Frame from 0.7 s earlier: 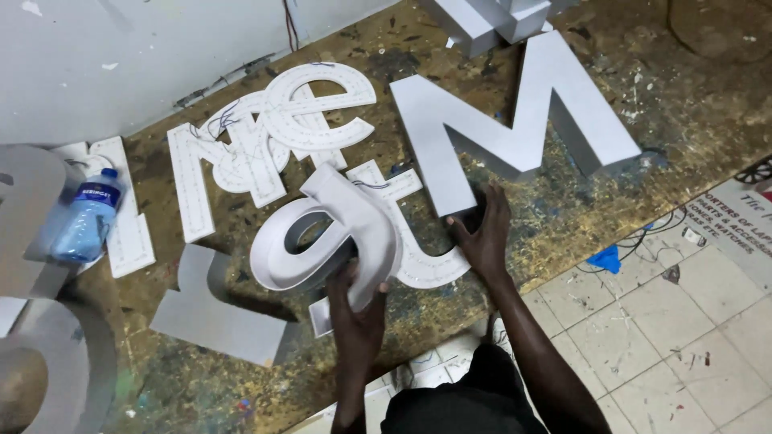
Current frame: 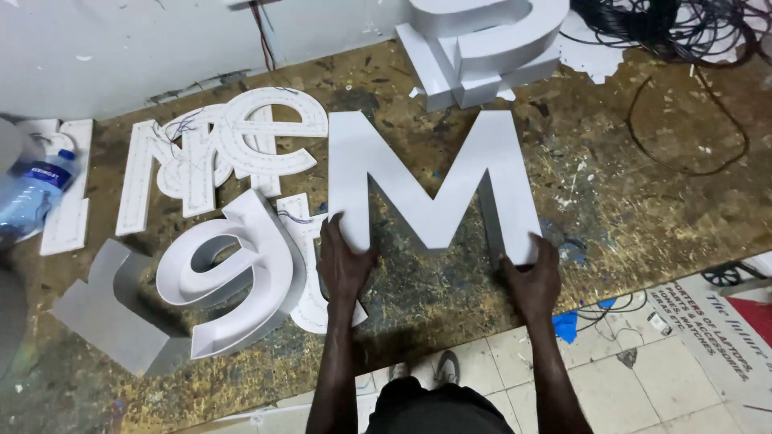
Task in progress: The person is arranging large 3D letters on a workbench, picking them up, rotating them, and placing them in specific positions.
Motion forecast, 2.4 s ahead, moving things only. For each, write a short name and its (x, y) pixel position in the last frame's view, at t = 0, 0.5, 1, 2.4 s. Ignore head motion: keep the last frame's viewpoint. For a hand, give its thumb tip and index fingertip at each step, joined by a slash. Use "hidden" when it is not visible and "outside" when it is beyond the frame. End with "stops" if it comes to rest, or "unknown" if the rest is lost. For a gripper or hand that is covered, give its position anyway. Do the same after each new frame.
large white 3D letter M: (434, 193) (278, 150) stops
hollow white 3D letter g: (236, 272) (236, 272) (236, 278) (219, 288)
flat white letter t with wires: (311, 265) (311, 265) (312, 257) (520, 221)
left hand: (376, 243)/(337, 210) (250, 213)/(210, 198) (300, 281)/(282, 261) (314, 331)/(306, 314)
right hand: (499, 255)/(530, 230) (371, 198)/(385, 168) (322, 330)/(316, 285) (374, 305)/(361, 288)

